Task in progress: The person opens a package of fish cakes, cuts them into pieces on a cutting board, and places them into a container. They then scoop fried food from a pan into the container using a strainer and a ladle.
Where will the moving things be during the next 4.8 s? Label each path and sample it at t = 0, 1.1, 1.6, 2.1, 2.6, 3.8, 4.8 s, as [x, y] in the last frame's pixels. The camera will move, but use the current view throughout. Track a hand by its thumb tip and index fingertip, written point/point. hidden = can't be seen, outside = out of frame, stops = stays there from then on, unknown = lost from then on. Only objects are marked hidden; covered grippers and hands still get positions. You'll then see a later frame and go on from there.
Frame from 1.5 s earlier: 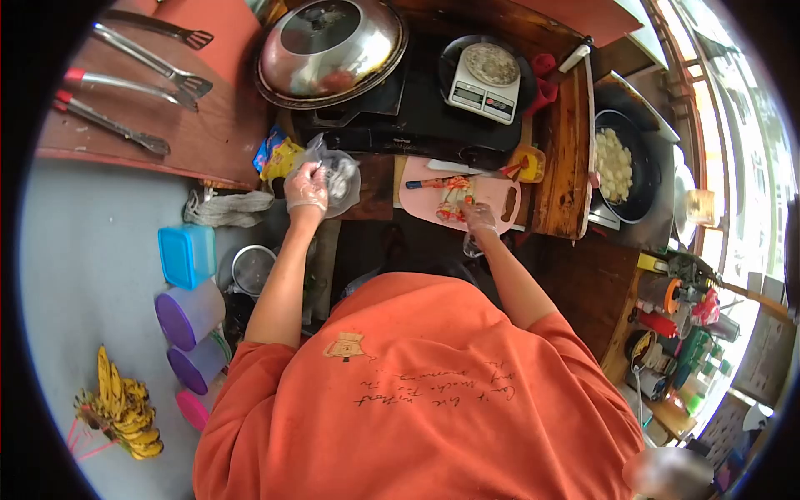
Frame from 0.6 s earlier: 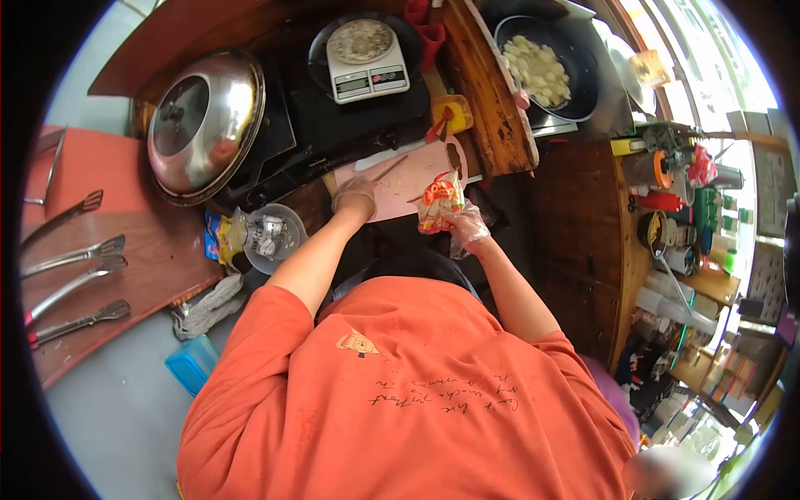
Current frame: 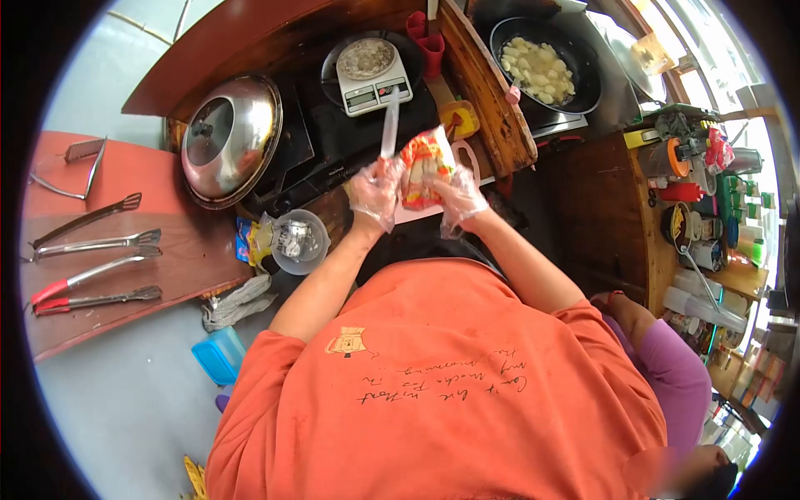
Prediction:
red and clear fish cake package: [425, 169] [442, 145] [439, 145] [443, 140] [441, 135] [469, 165] [457, 192]
small blue-handled knife: [388, 140] [401, 87] [381, 83] [384, 90] [409, 150] hidden hidden
left hand: [399, 159]/[402, 177] [409, 112]/[411, 113] [401, 104]/[403, 107] [403, 121]/[405, 118] [394, 169]/[389, 154] [460, 166]/[456, 137] [426, 190]/[429, 180]
right hand: [425, 178]/[419, 167] [445, 102]/[431, 108] [454, 96]/[441, 112] [456, 101]/[463, 111] [449, 109]/[452, 110] [475, 136]/[484, 129] [465, 208]/[451, 187]

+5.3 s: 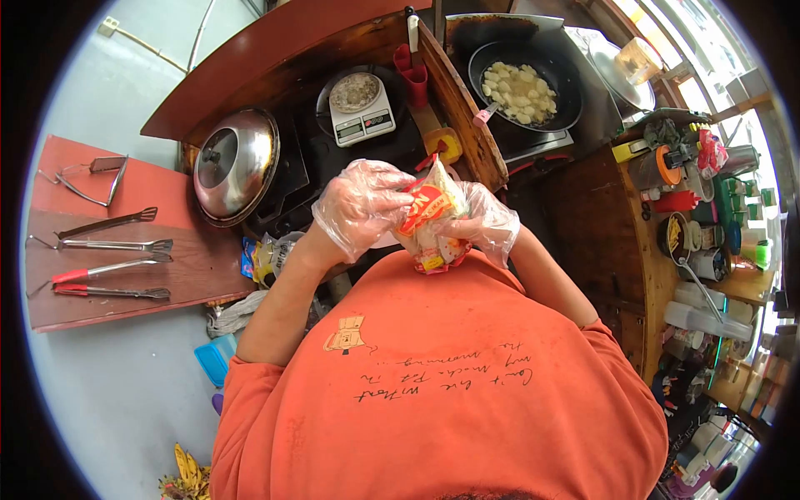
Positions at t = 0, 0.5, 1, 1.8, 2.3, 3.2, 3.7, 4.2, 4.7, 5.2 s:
red and clear fish cake package: [432, 217] [444, 221] [555, 295] [571, 301] [472, 159] [462, 232] [471, 238] [475, 258] [466, 245] [458, 242]
left hand: [404, 214]/[411, 199] [413, 224]/[417, 202] [441, 330]/[437, 150] [439, 416]/[452, 214] [443, 168]/[424, 113] [434, 221]/[439, 204] [435, 235]/[449, 215] [447, 287]/[452, 214] [430, 256]/[441, 207] [421, 263]/[424, 237]
right hand: [438, 227]/[423, 202] [448, 236]/[429, 199] [494, 264]/[492, 192] [503, 241]/[509, 167] [462, 176]/[469, 129] [455, 201]/[445, 200] [459, 193]/[446, 201] [475, 250]/[448, 221] [459, 200]/[439, 198] [444, 209]/[423, 210]

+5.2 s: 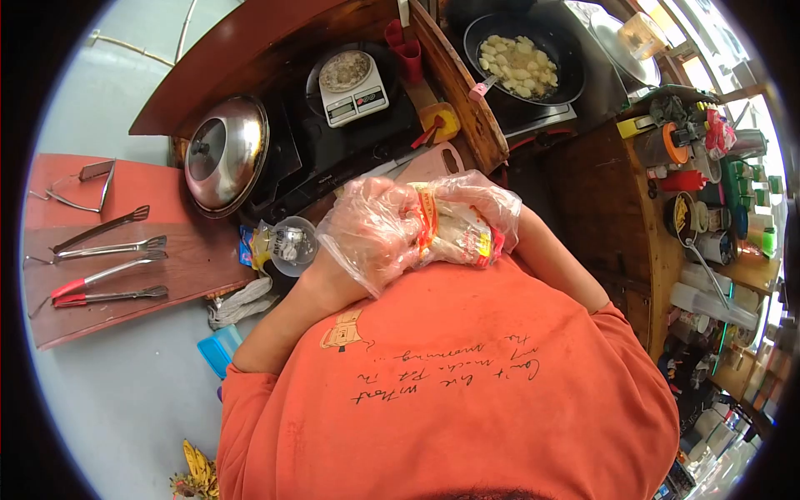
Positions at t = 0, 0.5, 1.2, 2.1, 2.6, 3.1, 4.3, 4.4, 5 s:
red and clear fish cake package: [455, 225] [446, 217] [457, 215] [457, 210] [448, 185] [481, 162] [528, 194] [525, 195] [481, 202]
pale fish cake stick: hidden hidden hidden [417, 207] [396, 188] [398, 439] [415, 178] [415, 174] [414, 169]
pale fish cake stick: hidden hidden hidden hidden [382, 169] [191, 358] [401, 177] stops
left hand: [415, 249]/[417, 222] [406, 238]/[412, 214] [420, 226]/[429, 217] [421, 217]/[432, 211] [410, 175]/[409, 168] [138, 292]/[138, 272] [407, 174]/[403, 171] [398, 178]/[393, 170] [461, 200]/[450, 192]
right hand: [439, 189]/[417, 191] [436, 175]/[411, 183] [447, 162]/[431, 180] [447, 172]/[428, 177] [454, 155]/[422, 143] [512, 139]/[478, 98] [556, 187]/[531, 167] [546, 192]/[529, 164] [484, 214]/[480, 166]

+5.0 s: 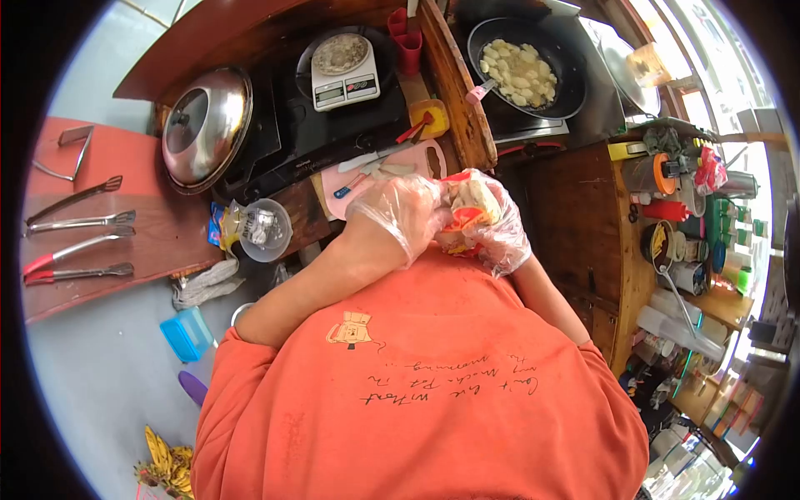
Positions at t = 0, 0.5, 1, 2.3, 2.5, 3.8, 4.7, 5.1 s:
red and clear fish cake package: [465, 212] [461, 228] [464, 219] [457, 228] [424, 222] [329, 408] hidden hidden
pale fish cake stick: hidden hidden hidden [393, 169] [388, 175] [388, 175] [381, 176] [378, 179]
left hand: [445, 210]/[434, 199] [450, 241]/[430, 232] [446, 218]/[445, 205] [367, 161]/[367, 148] [386, 226]/[385, 203] [329, 384]/[324, 385] [339, 199]/[344, 183] [338, 213]/[338, 207]
right hand: [467, 226]/[468, 175] [454, 247]/[452, 202] [463, 232]/[460, 197] [460, 241]/[457, 218] [429, 232]/[421, 213] [439, 287]/[426, 267] [388, 182]/[394, 171] [381, 182]/[383, 171]

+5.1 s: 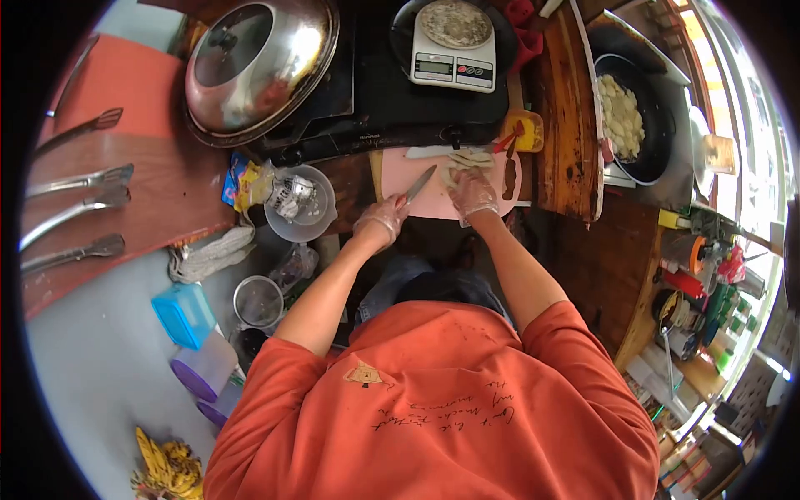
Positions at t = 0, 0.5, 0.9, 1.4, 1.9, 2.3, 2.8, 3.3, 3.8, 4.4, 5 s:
small blue-handled knife: [415, 189] [409, 186] [414, 191] [417, 186] [425, 187] [430, 190] [422, 186] [430, 194] [437, 196] [444, 204] [436, 197]
pale fish cake stick: [450, 179] [440, 183] [435, 183] [430, 184] [428, 182] [427, 179] [420, 171] stops
pale fish cake stick: [472, 164] [472, 164] [472, 164] [472, 164] [472, 164] [472, 164] [462, 181] [446, 190] [444, 191] [444, 186] [431, 177]
left hand: [401, 208]/[398, 199] [400, 203]/[402, 188] [409, 211]/[412, 180] [412, 209]/[416, 176] [420, 206]/[421, 178] [423, 206]/[427, 185] [419, 207]/[418, 183] [426, 212]/[430, 187] [433, 213]/[438, 190] [438, 216]/[444, 194] [436, 215]/[437, 195]
right hand: [455, 184]/[459, 171] [444, 185]/[448, 179] [447, 189]/[445, 183] [444, 196]/[447, 189] [442, 196]/[447, 194] [441, 193]/[447, 192] [470, 189]/[477, 178] [454, 199]/[457, 192] [453, 203]/[454, 194] [460, 203]/[461, 200] [490, 160]/[489, 162]

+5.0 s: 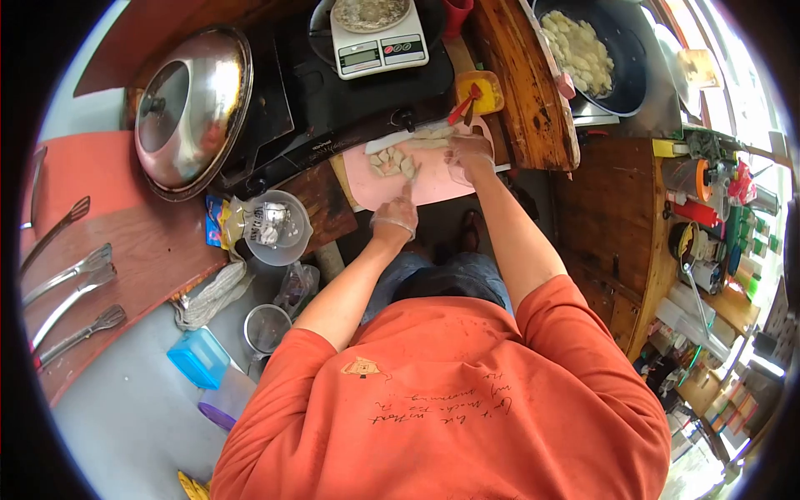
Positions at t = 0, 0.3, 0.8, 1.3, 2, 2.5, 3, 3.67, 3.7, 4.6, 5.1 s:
small blue-handled knife: [409, 185] [409, 173] [425, 174] [433, 186] [432, 182] [430, 168] [434, 175] [441, 184] [441, 184] [343, 171] [344, 174]
pale fish cake stick: [431, 144] [430, 168] [427, 170] [431, 167] [411, 166] stops
pale fish cake stick: [434, 132] [434, 132] [434, 132] [434, 132] [437, 139] [438, 172] [435, 171] [436, 162] [436, 162] [424, 160] [424, 160]
left hand: [411, 203]/[408, 183] [408, 194]/[404, 164] [418, 198]/[424, 160] [430, 200]/[434, 183] [428, 200]/[424, 176] [426, 190]/[423, 166] [426, 200]/[428, 169] [434, 200]/[438, 177] [434, 201]/[439, 176] [352, 194]/[348, 185] [361, 201]/[349, 181]
right hand: [452, 132]/[452, 135] [441, 182]/[442, 182] [438, 199]/[438, 197] [441, 197]/[444, 193] [455, 139]/[452, 131] [448, 175]/[449, 169] [448, 183]/[446, 176] [451, 178]/[453, 176] [451, 177]/[454, 175] [451, 172]/[456, 178] [505, 211]/[502, 215]

